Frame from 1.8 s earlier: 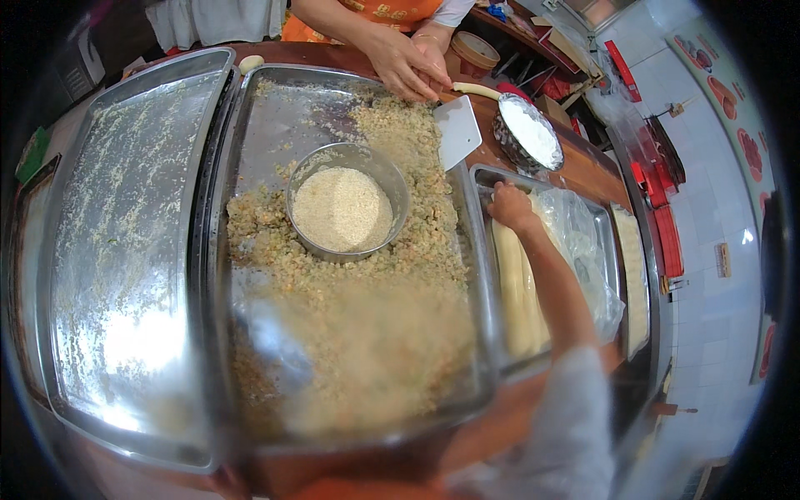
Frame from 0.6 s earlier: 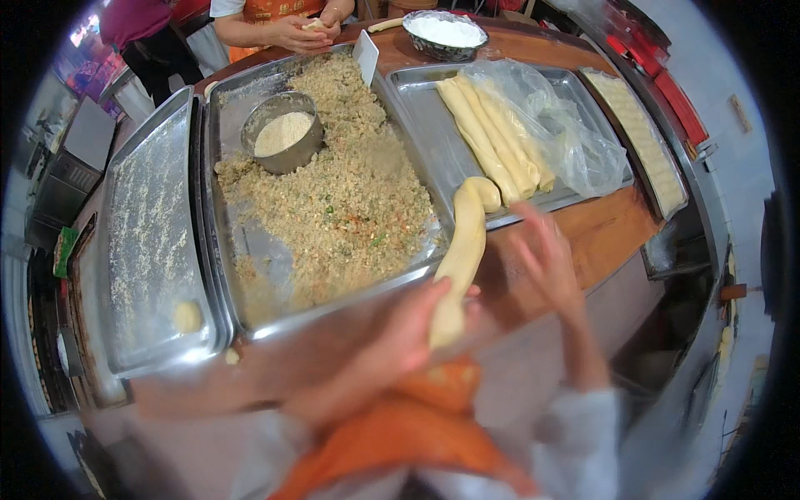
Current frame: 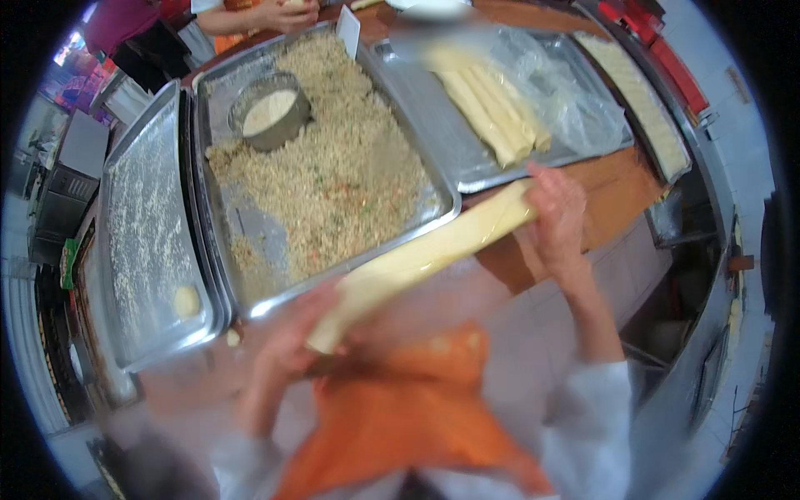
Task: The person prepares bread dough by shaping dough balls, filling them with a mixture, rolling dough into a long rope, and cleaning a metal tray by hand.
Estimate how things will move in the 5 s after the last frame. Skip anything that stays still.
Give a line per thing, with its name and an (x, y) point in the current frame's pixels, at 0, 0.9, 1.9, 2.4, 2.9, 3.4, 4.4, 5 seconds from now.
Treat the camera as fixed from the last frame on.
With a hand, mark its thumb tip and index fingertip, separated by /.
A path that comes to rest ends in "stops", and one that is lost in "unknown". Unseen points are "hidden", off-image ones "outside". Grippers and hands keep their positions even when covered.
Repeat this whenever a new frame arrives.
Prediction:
long dough rope: (419, 259) (394, 299) (405, 289) (412, 278) (430, 303) (417, 289) (403, 281) (386, 322)
left hand: (330, 290)/(356, 280) (413, 315)/(403, 283) (478, 286)/(469, 238) (474, 274)/(459, 224) (478, 345)/(476, 293) (425, 319)/(408, 270) (360, 323)/(345, 290) (375, 364)/(351, 320)
right hand: (513, 214)/(518, 188) (495, 287)/(485, 256) (501, 236)/(497, 213) (494, 223)/(505, 198) (512, 293)/(509, 261) (435, 306)/(423, 275) (427, 273)/(420, 239) (389, 360)/(372, 320)

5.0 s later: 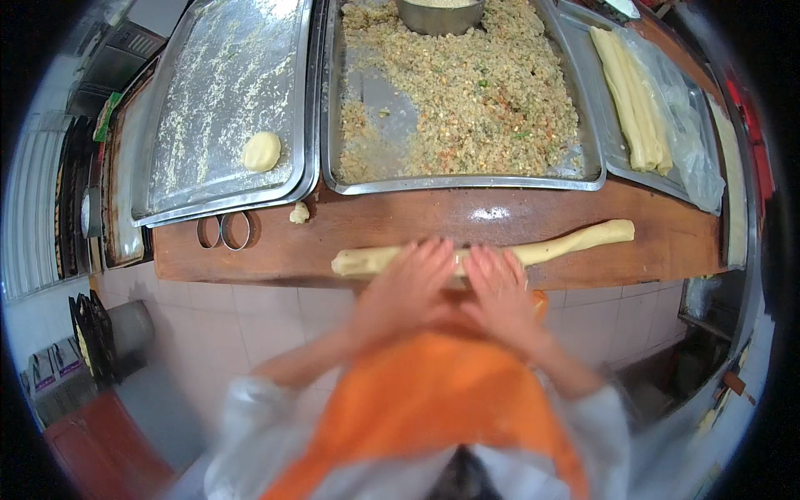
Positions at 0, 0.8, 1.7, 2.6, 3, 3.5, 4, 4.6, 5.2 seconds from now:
long dough rope: (481, 259) (487, 241) (529, 236) (535, 236) (552, 234) (580, 234) (552, 239) stops
small dough scrap: (299, 214) (299, 214) (299, 214) (423, 252) hidden hidden hidden hidden hidden
left hand: (449, 299)/(446, 243) (420, 257)/(411, 226) (377, 243)/(369, 221) (428, 255)/(423, 231) (433, 244)/(429, 214) (463, 229)/(460, 216) (392, 268)/(388, 224) (410, 273)/(399, 222) (406, 264)/(396, 217)
right hand: (463, 300)/(470, 251) (602, 242)/(614, 217) (450, 253)/(434, 220) (450, 262)/(440, 228) (457, 259)/(445, 229) (459, 258)/(456, 242) (461, 188)/(453, 149) (350, 49)/(360, 51) (444, 161)/(444, 149)

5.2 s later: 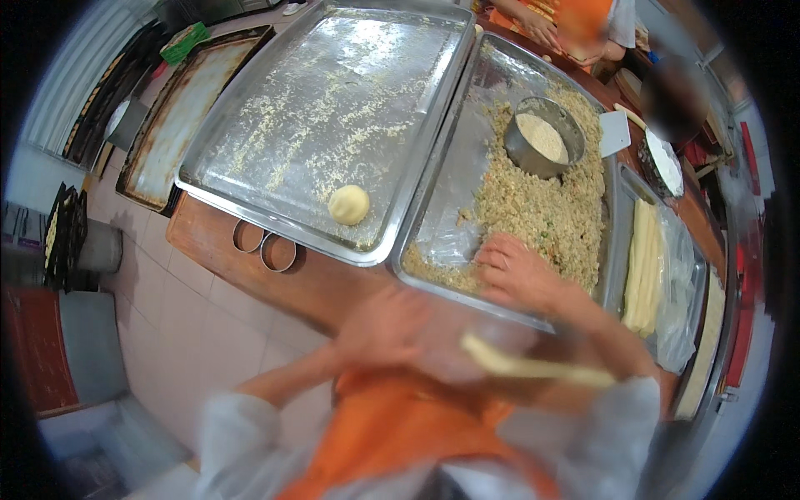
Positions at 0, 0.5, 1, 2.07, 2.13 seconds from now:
flat round dough piece: hidden hidden (398, 335) (455, 248) (460, 245)
left hand: (419, 351)/(426, 309) (419, 349)/(428, 309) (396, 324)/(403, 309) (449, 230)/(469, 219) (453, 227)/(473, 217)
right hand: (485, 283)/(490, 274) (455, 226)/(464, 221) (476, 254)/(478, 236) (527, 210)/(520, 224) (531, 207)/(523, 225)

